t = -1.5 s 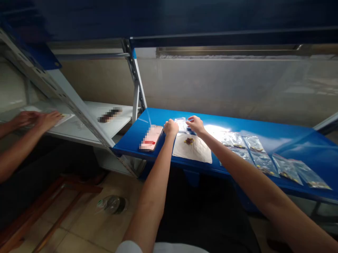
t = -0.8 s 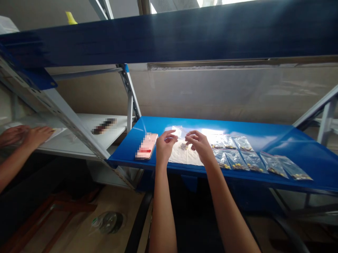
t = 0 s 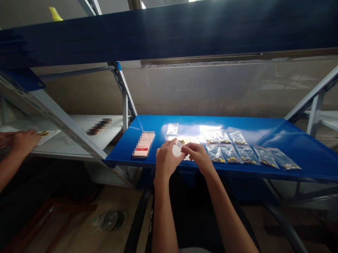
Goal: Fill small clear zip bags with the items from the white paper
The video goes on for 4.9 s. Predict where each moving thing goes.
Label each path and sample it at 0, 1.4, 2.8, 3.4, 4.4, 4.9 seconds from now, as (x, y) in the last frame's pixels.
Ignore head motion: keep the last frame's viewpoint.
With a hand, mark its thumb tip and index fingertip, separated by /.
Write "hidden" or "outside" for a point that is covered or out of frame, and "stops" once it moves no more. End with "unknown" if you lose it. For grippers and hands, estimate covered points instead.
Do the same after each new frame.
small clear zip bag: (177, 150) (176, 150) (172, 151) (171, 152) stops
left hand: (184, 152)/(178, 139) (181, 152)/(176, 141) (179, 153)/(174, 144) (176, 153)/(171, 144) (178, 151)/(173, 144) (177, 149)/(173, 144)
right hand: (182, 147)/(182, 152) (178, 149)/(181, 153) (178, 141)/(177, 144) (184, 141)/(183, 143) (187, 141)/(184, 143) (186, 145)/(183, 146)

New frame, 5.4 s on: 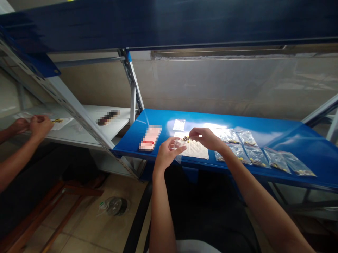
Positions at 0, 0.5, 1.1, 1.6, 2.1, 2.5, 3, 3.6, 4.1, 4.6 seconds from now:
right hand: (192, 137)/(190, 139) (182, 140)/(178, 143) (190, 138)/(188, 136) (190, 139)/(189, 139) (183, 138)/(183, 143) (190, 138)/(187, 139) (187, 138)/(187, 140) (193, 138)/(191, 138) (184, 138)/(185, 142) (183, 148)/(183, 151)

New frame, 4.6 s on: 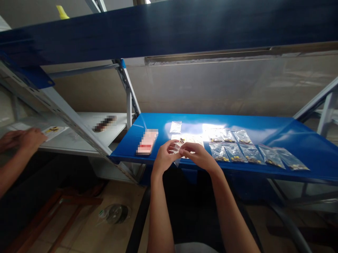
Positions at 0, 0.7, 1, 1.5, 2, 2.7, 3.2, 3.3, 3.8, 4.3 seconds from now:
small clear zip bag: (177, 154) (185, 150) (187, 148) (186, 150) (186, 152) (188, 154) (204, 153) (206, 153) (238, 150) (264, 133)
left hand: (185, 152)/(180, 141) (181, 142)/(180, 144) (186, 145)/(184, 143) (183, 146)/(182, 144) (183, 144)/(183, 146) (188, 143)/(187, 145) (202, 146)/(202, 148) (204, 144)/(204, 147) (233, 150)/(232, 148) (263, 136)/(255, 130)
right hand: (180, 150)/(180, 154) (192, 145)/(192, 143) (194, 141)/(194, 141) (192, 145)/(195, 145) (187, 146)/(187, 148) (191, 145)/(189, 150) (212, 146)/(208, 147) (212, 151)/(208, 151) (243, 151)/(242, 151) (269, 137)/(268, 136)

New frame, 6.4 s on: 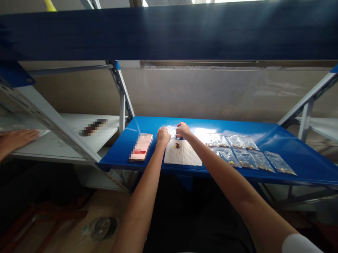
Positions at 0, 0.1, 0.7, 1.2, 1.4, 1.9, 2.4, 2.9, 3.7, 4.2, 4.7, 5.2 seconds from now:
small clear zip bag: (172, 131) (171, 131) (181, 150) (178, 153) (177, 153) (175, 154) (170, 154) (169, 155) (170, 156) (169, 155) (167, 162) (168, 163)
left hand: (168, 135)/(169, 131) (168, 134)/(169, 130) (177, 151)/(176, 144) (168, 150)/(168, 142) (180, 157)/(176, 140) (182, 156)/(176, 144) (175, 153)/(170, 144) (172, 154)/(169, 148) (177, 157)/(173, 146) (174, 156)/(170, 146) (175, 156)/(170, 149) (177, 157)/(172, 150)
right hand: (174, 131)/(176, 126) (173, 132)/(175, 125) (186, 145)/(188, 146) (184, 149)/(186, 151) (179, 151)/(182, 154) (179, 150)/(181, 158) (182, 146)/(181, 146) (180, 146)/(179, 148) (178, 146)/(176, 151) (178, 144)/(178, 144) (176, 147)/(174, 149) (174, 147)/(170, 152)

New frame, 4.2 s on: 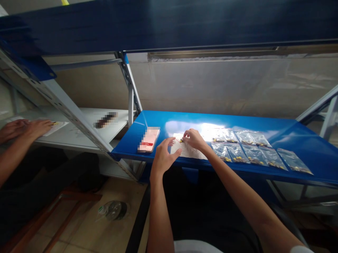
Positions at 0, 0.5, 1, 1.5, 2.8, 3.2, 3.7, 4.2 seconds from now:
small clear zip bag: (175, 148) (174, 154) (175, 155) (173, 153) (171, 154) (172, 153) stops
right hand: (184, 138)/(184, 138) (182, 140)/(181, 142) (180, 140)/(177, 145) (188, 138)/(186, 138) (184, 140)/(182, 141) (182, 137)/(180, 139) (182, 137)/(179, 142) (186, 139)/(185, 139)

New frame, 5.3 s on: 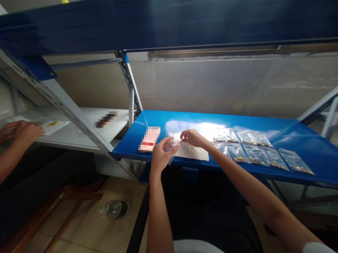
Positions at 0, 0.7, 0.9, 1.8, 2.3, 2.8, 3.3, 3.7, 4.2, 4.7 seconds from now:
small clear zip bag: (171, 151) (172, 151) (172, 150) (194, 151) (201, 149) (199, 147) (199, 149) (198, 151) (218, 154) (275, 144)
left hand: (179, 145)/(175, 138) (179, 146)/(175, 138) (180, 146)/(175, 137) (193, 141)/(187, 141) (197, 144)/(194, 143) (195, 140)/(194, 141) (199, 141)/(198, 144) (199, 143)/(199, 145) (216, 144)/(216, 146) (271, 140)/(269, 138)
right hand: (183, 140)/(182, 140) (176, 139)/(176, 141) (177, 141)/(177, 144) (196, 142)/(196, 142) (205, 138)/(203, 141) (206, 138)/(205, 141) (202, 141)/(201, 146) (199, 144)/(198, 147) (223, 148)/(218, 151) (283, 144)/(277, 141)

